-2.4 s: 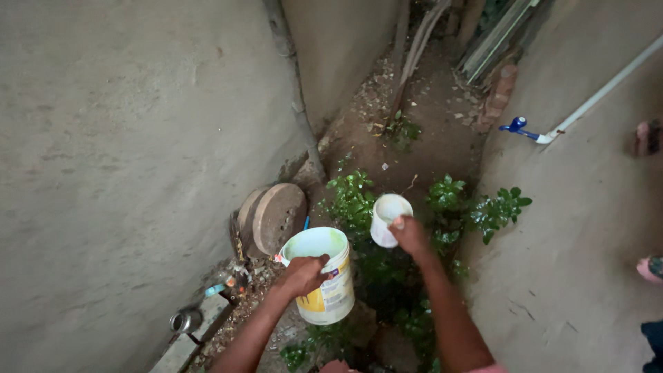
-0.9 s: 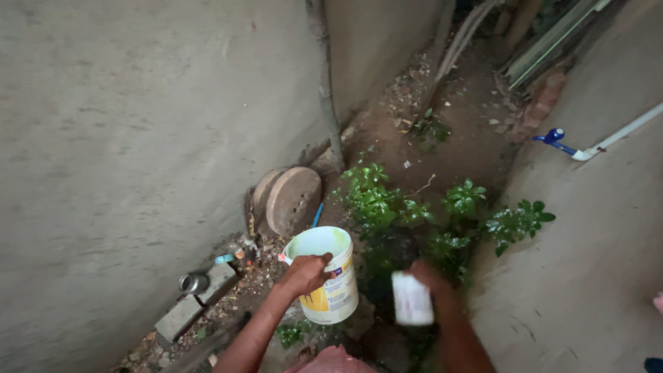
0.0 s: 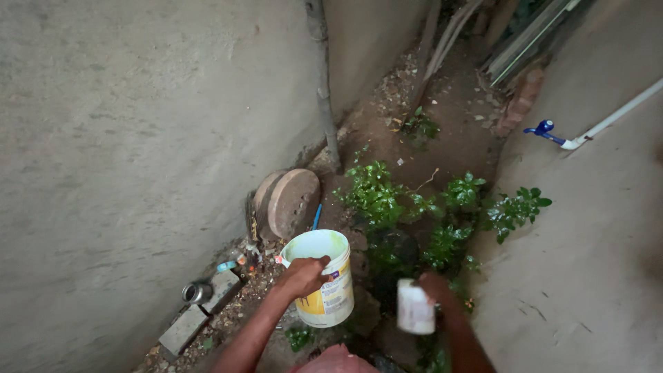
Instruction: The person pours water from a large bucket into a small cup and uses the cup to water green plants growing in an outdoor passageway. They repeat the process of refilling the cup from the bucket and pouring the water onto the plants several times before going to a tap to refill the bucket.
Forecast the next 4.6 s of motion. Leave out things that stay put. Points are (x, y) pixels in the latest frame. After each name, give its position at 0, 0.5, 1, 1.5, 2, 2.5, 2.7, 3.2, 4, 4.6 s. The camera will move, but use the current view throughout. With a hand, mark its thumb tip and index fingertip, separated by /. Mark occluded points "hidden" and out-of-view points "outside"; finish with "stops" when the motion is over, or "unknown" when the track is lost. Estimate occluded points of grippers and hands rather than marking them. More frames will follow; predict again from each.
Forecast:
white bucket with yellow label: (320, 278) (306, 283) (300, 289) (298, 290) (299, 292) (299, 293) (301, 294) (304, 300) (304, 320) (301, 290)
small white plastic cup: (415, 307) (421, 251) (412, 310) (399, 255) (409, 325) (406, 264) (404, 325) (418, 275) outside (420, 239)
left hand: (331, 279)/(325, 267) (318, 285)/(311, 272) (312, 289)/(307, 275) (309, 290)/(303, 278) (311, 292)/(305, 279) (311, 294)/(305, 279) (313, 296)/(306, 282) (317, 303)/(310, 289) (317, 321)/(311, 305) (315, 297)/(305, 282)
right hand: (408, 281)/(416, 287) (417, 252)/(426, 254) (398, 279)/(406, 280) (395, 258)/(404, 258) (399, 293)/(408, 299) (401, 270)/(410, 269) (400, 307)/(406, 312) (415, 246)/(423, 255) (401, 341)/(408, 339) (416, 254)/(423, 255)

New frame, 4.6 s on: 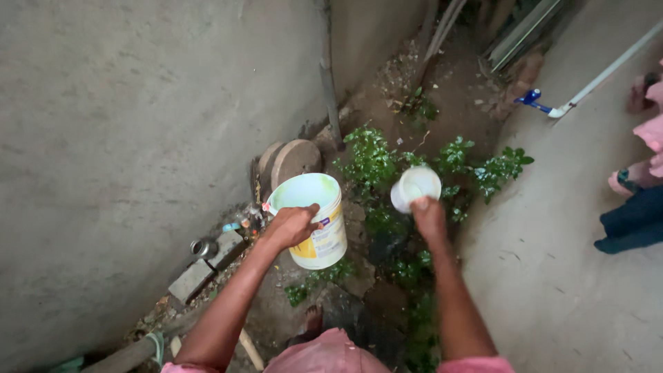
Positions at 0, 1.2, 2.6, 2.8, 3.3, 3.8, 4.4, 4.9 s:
white bucket with yellow label: (310, 221) (303, 254) (327, 272) (339, 264) (396, 184) (431, 165) (407, 195) (421, 196)
small white plastic cup: (415, 190) (398, 254) (414, 322) (454, 291) (509, 230) (511, 210) (510, 215) (503, 182)
left hand: (322, 227)/(313, 216) (316, 259)/(309, 245) (338, 276)/(333, 263) (352, 267)/(345, 253) (409, 195)/(407, 181) (452, 175)/(451, 160) (441, 191)/(428, 174) (429, 168)/(418, 164)
right hand: (411, 203)/(418, 205) (391, 258)/(402, 256) (428, 299)/(427, 298) (478, 272)/(473, 267) (533, 249)/(525, 243) (531, 234)/(519, 228) (528, 240)/(516, 233) (508, 218)/(503, 202)

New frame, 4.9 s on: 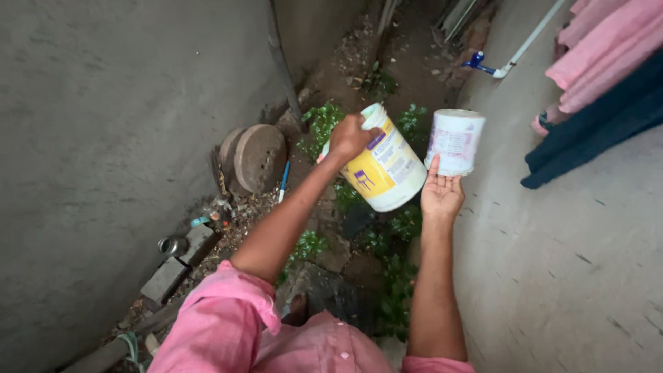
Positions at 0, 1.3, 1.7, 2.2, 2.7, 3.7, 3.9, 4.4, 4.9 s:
white bucket with yellow label: (377, 161) (378, 128) (382, 92) (405, 57) (410, 28) (438, 26) (437, 33) (428, 61) (430, 72)
small white plastic cup: (455, 142) (467, 120) (477, 90) (472, 35) (477, 17) (466, 39) (463, 46) (463, 65) (473, 95)
left hand: (381, 132)/(372, 130) (392, 115)/(386, 107) (401, 81)/(386, 76) (426, 51)/(410, 48) (429, 27)/(418, 21) (454, 34)/(449, 28) (455, 42)/(451, 35) (428, 68)/(430, 65) (434, 80)/(434, 78)
right hand: (462, 175)/(456, 161) (476, 149)/(470, 141) (494, 116)/(486, 110) (488, 62)/(479, 57) (489, 39)/(482, 37) (461, 48)/(462, 50) (458, 55)/(458, 56) (463, 70)/(462, 75) (479, 84)/(481, 86)

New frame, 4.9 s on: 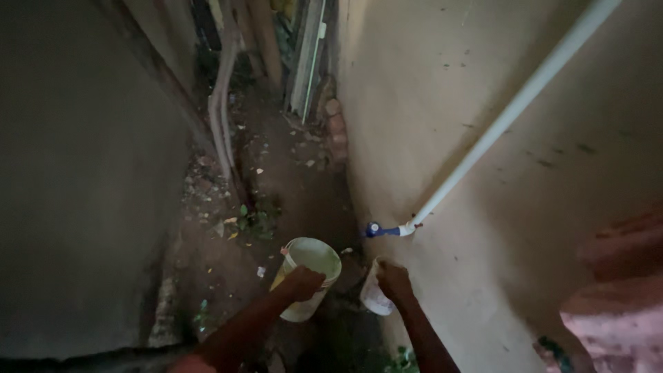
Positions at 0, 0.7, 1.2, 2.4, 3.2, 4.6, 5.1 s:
white bucket with yellow label: (306, 279) (335, 248) stops
small white plastic cup: (378, 288) (371, 273) (368, 276) (376, 276) stops
left hand: (318, 290)/(315, 284) (352, 264)/(348, 262) (352, 268)/(345, 266) (350, 259)/(348, 257) (349, 262)/(346, 259) (346, 267)/(345, 262) (350, 263)/(348, 261)
right hand: (376, 270)/(379, 263) (367, 225)/(383, 232) (360, 232)/(375, 237) (360, 237)/(370, 234) (358, 238)/(373, 230) (367, 246)/(371, 229) (364, 244)/(374, 232)

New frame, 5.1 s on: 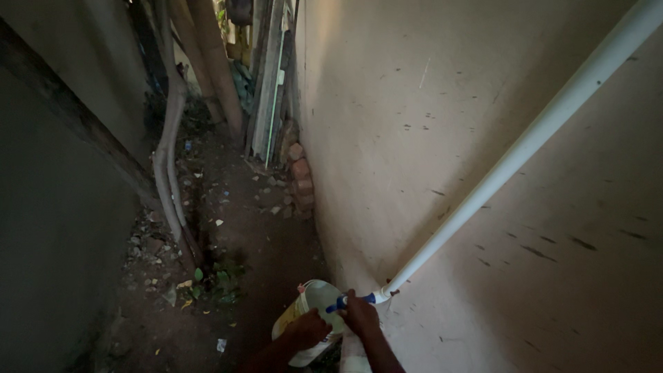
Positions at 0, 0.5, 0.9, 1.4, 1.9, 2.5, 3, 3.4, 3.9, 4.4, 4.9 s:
white bucket with yellow label: (310, 320) (311, 319) (310, 321) (308, 322) (307, 323) (308, 326) (306, 327) (306, 326) (309, 324) (303, 324) (273, 348)
small white plastic cup: (354, 354) (352, 356) (349, 357) (353, 358) (352, 358) (344, 357) (348, 353) (339, 352) (342, 349) hidden hidden
left hand: (325, 336)/(322, 333) (326, 340)/(323, 333) (326, 344)/(321, 335) (324, 335)/(321, 332) (324, 335)/(320, 332) (323, 340)/(318, 339) (322, 340)/(318, 338) (324, 340)/(319, 339) (323, 339)/(320, 337) (313, 351)/(307, 345) outside/(272, 368)
right hand: (339, 312)/(349, 296) (338, 311)/(347, 294) (330, 309)/(349, 299) (346, 311)/(341, 291) (346, 310)/(341, 289) (334, 308)/(347, 295) (335, 302)/(348, 301) (331, 306)/(353, 296) (333, 303)/(350, 298) (329, 326)/(343, 316) (291, 361)/(297, 346)

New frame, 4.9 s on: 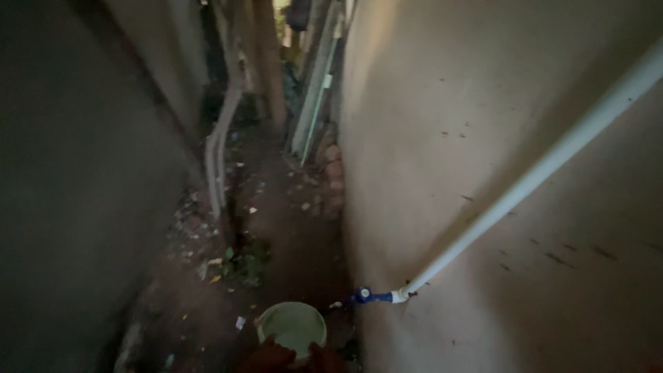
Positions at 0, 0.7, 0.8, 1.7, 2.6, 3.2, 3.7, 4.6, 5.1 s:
white bucket with yellow label: (291, 334) outside outside outside outside outside outside outside outside
left hand: (295, 361)/(287, 353) outside outside outside outside outside outside outside outside
right hand: (306, 348)/(313, 336) outside outside outside outside outside outside outside outside

